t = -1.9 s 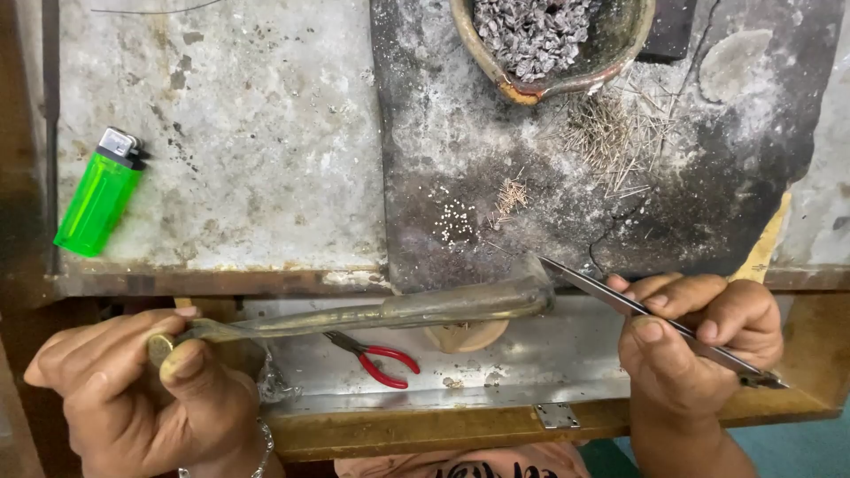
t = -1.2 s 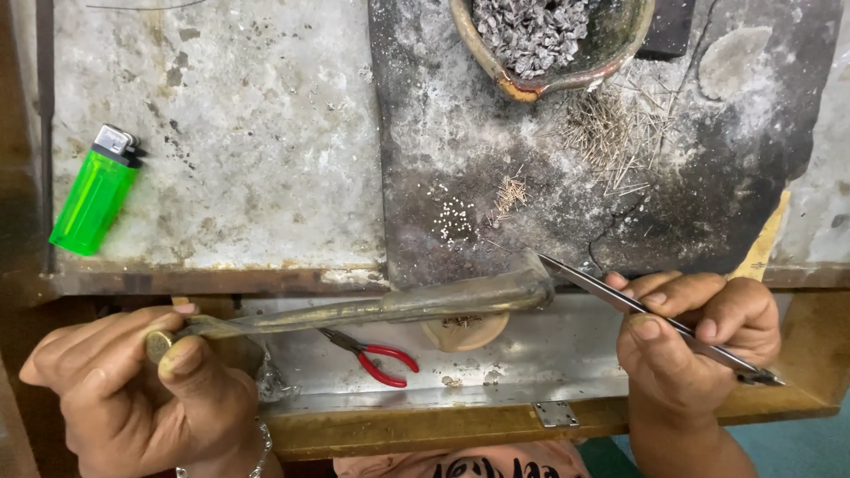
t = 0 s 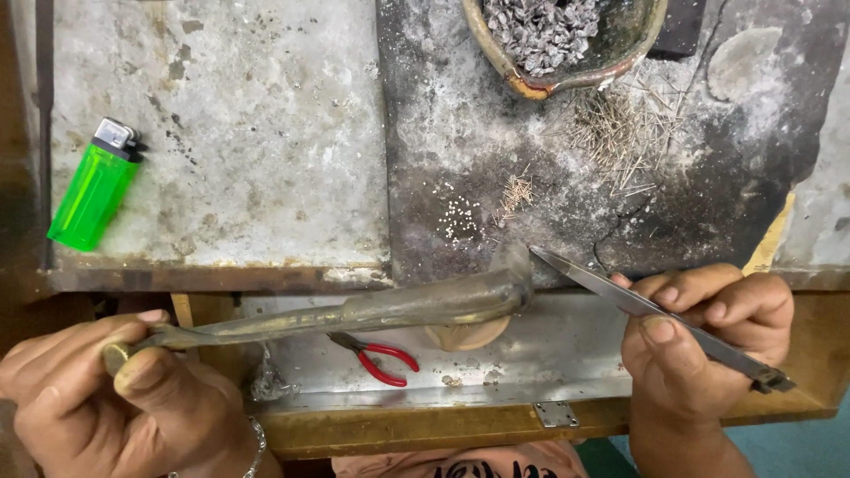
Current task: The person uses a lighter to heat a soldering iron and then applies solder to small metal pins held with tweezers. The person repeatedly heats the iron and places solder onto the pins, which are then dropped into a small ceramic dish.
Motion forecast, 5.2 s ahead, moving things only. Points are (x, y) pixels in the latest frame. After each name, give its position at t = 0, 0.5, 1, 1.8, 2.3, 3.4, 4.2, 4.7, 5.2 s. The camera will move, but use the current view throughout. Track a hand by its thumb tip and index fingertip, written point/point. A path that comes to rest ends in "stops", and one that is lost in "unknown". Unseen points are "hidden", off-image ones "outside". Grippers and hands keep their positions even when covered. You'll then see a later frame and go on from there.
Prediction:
brass gas soldering torch: (332, 317) (363, 313) (364, 310) (362, 311) (349, 316) (324, 312) (354, 311) (359, 313) (376, 315)
long steel tweezers: (660, 317) (665, 317) (666, 315) (664, 318) (661, 323) (684, 319) (667, 345) (664, 337) (656, 334)
left hand: (134, 367)/(116, 350) (179, 341)/(165, 331) (177, 340)/(167, 328) (174, 344)/(163, 333) (152, 350)/(151, 333) (127, 372)/(115, 348) (166, 350)/(156, 334) (174, 355)/(161, 336) (186, 338)/(175, 336)
right hand: (658, 318)/(719, 314) (660, 317)/(722, 312) (658, 316)/(718, 312) (654, 318)/(717, 325) (652, 324)/(715, 334) (673, 319)/(744, 320) (633, 340)/(727, 350) (636, 336)/(731, 351) (631, 332)/(724, 345)

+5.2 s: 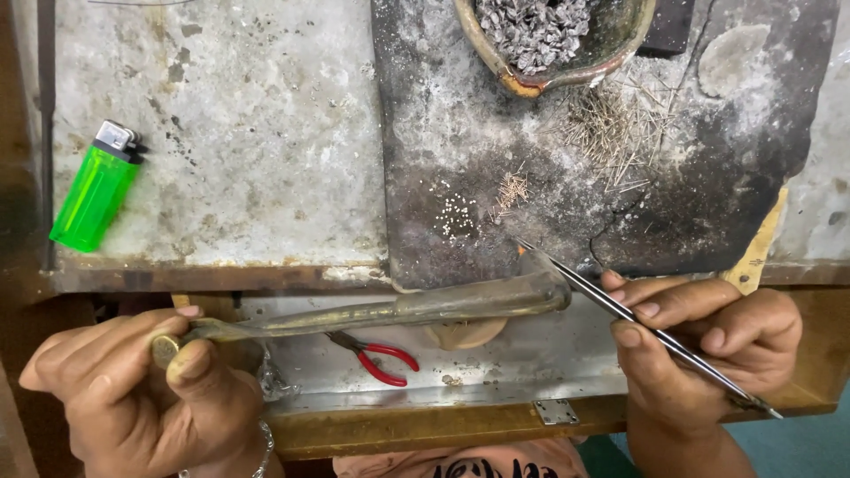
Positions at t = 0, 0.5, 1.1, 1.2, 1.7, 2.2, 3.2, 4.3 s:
brass gas soldering torch: (372, 313) (311, 311) (362, 296) (362, 296) (347, 293) (346, 297) (349, 301) (371, 314)
long steel tweezers: (648, 328) (668, 314) (683, 341) (691, 318) (683, 313) (761, 276) (678, 314) (661, 317)
left hand: (185, 337)/(174, 336) (110, 380)/(98, 353) (194, 326)/(180, 327) (196, 327)/(181, 325) (185, 331)/(165, 322) (167, 336)/(158, 331) (172, 346)/(162, 341) (199, 347)/(185, 330)
right hand: (624, 327)/(715, 337) (654, 312)/(726, 315) (673, 346)/(750, 353) (672, 313)/(756, 331) (668, 305)/(743, 299) (682, 267)/(770, 224) (662, 325)/(719, 328) (648, 328)/(698, 336)

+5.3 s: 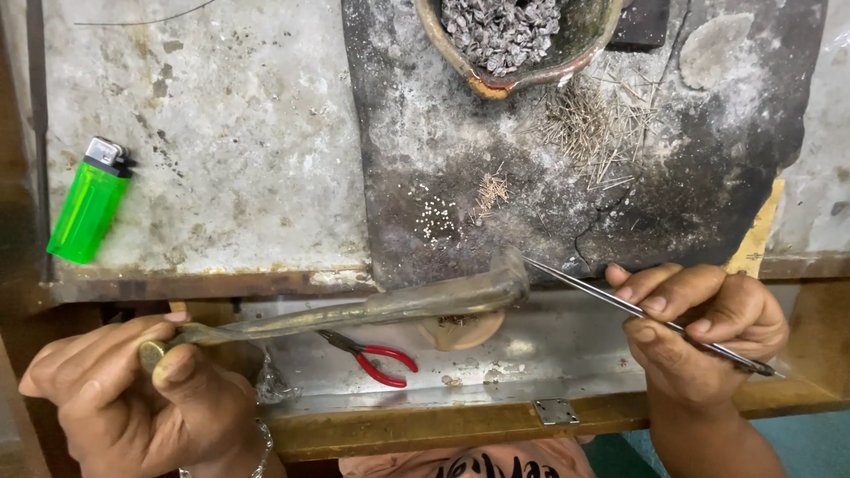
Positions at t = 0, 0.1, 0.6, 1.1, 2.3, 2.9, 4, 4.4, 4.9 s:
brass gas soldering torch: (348, 315) (332, 310) (321, 308) (332, 302) (325, 296) (350, 292) (359, 297) stops
long steel tweezers: (651, 316) (651, 316) (650, 316) (653, 320) (664, 317) (667, 364) (652, 312) stops
left hand: (176, 347)/(165, 337) (162, 347)/(162, 332) (149, 355)/(148, 336) (164, 344)/(162, 335) (167, 339)/(159, 323) (187, 338)/(177, 326) (188, 324)/(185, 318) (186, 326)/(180, 319) (187, 317)/(182, 319)
right hand: (639, 332)/(690, 335) (639, 331)/(690, 334) (640, 331)/(691, 336) (643, 327)/(697, 336) (643, 330)/(705, 341) (653, 389)/(734, 412) (648, 314)/(697, 323) stops

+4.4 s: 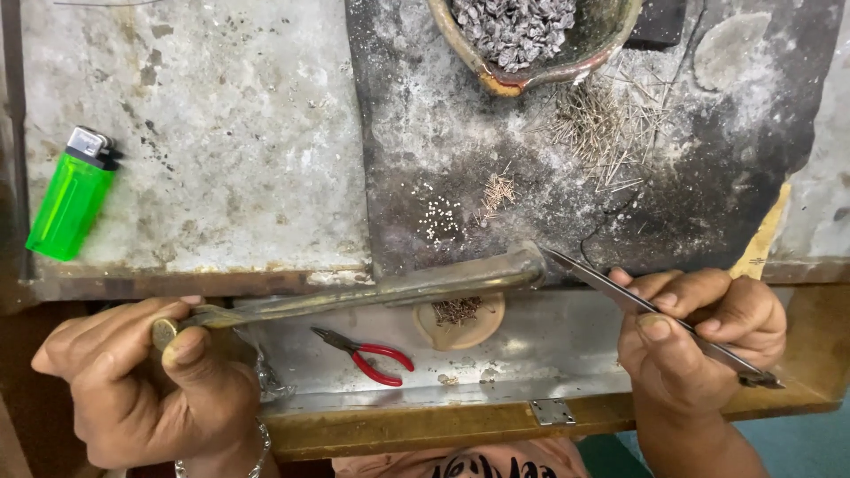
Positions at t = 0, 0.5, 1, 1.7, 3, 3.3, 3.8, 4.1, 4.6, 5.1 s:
brass gas soldering torch: (361, 296) (361, 294) (307, 265) outside outside outside outside outside (211, 197) (287, 264)
long steel tweezers: (659, 316) (662, 317) (686, 315) (466, 427) outside outside (269, 195) (252, 380) (826, 246) (784, 295)
green plastic lighter: (70, 195) (70, 195) (70, 195) (70, 195) outside hidden (64, 277) (170, 242) stops
left hand: (181, 330)/(174, 321) (182, 321)/(177, 321) (119, 345)/(112, 341) outside outside outside outside outside/(15, 398) (85, 319)/(104, 328) (92, 344)/(109, 335)
right hand: (655, 319)/(703, 328) (658, 321)/(707, 326) (685, 310)/(735, 316) (439, 320)/(406, 265) unknown

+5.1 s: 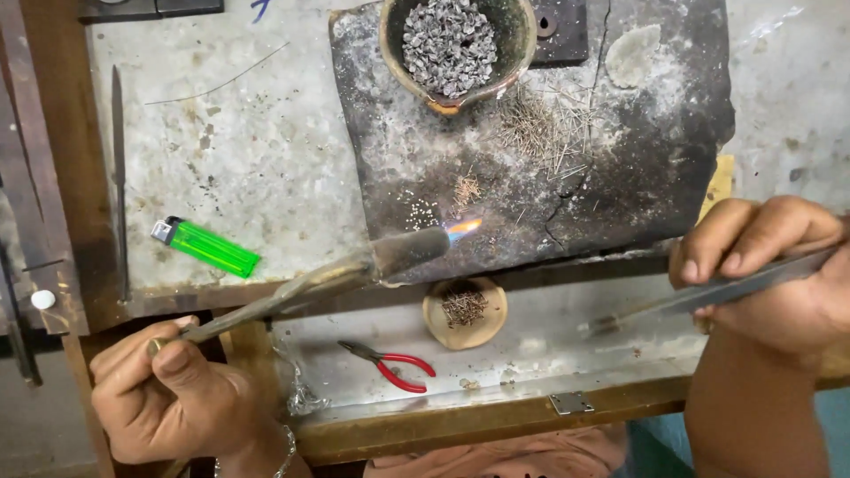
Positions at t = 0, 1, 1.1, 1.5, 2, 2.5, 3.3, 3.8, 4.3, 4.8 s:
brass gas soldering torch: (308, 287) (313, 313) (313, 311) (313, 313) (323, 326) (323, 326) (349, 330) (326, 324) (327, 323) (366, 322)
long steel tweezers: (724, 289) (649, 321) (650, 321) (643, 323) (656, 324) (657, 327) (646, 319) (654, 305) (650, 298) (646, 316)
left hand: (161, 346)/(170, 345) (158, 368)/(165, 373) (156, 365)/(160, 371) (160, 368)/(162, 366) (171, 367)/(169, 368) (163, 365)/(166, 370) (205, 352)/(204, 354) (178, 364)/(178, 363) (179, 359)/(185, 359) (202, 352)/(226, 356)
right hand: outside/(734, 275) (634, 337)/(686, 331) (636, 341)/(685, 333) (626, 345)/(672, 333) (636, 340)/(681, 331) (640, 342)/(681, 334) (630, 335)/(671, 325) (643, 313)/(689, 291) (642, 303)/(690, 290) (640, 332)/(686, 328)

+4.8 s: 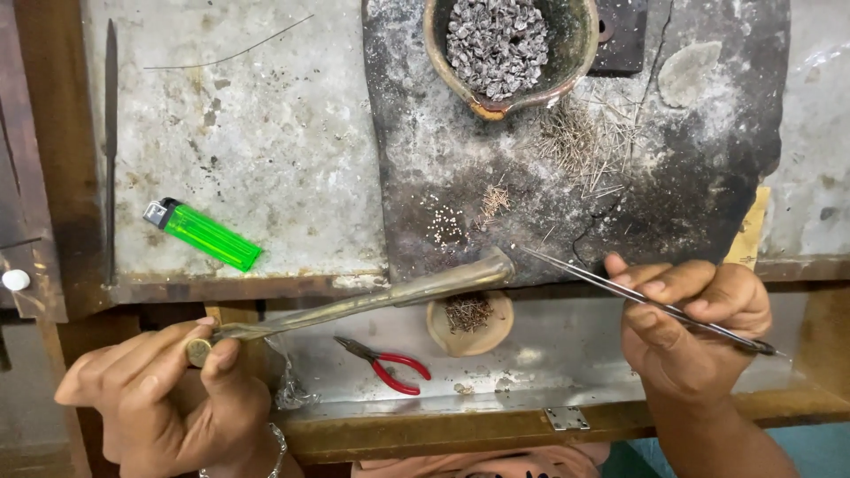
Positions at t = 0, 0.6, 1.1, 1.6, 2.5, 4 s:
brass gas soldering torch: (359, 303) (334, 302) (351, 307) (345, 309) (325, 316) (309, 286)
long steel tweezers: (648, 301) (639, 306) (637, 315) (640, 315) (648, 316) (700, 286)
left hand: (184, 331)/(211, 335) (181, 341)/(181, 335) (197, 338)/(192, 336) (192, 342)/(193, 336) (166, 354)/(170, 342) (148, 358)/(141, 351)
right hand: (641, 317)/(690, 314) (626, 318)/(679, 322) (618, 328)/(671, 332) (624, 327)/(674, 330) (627, 324)/(676, 327) (683, 286)/(735, 282)

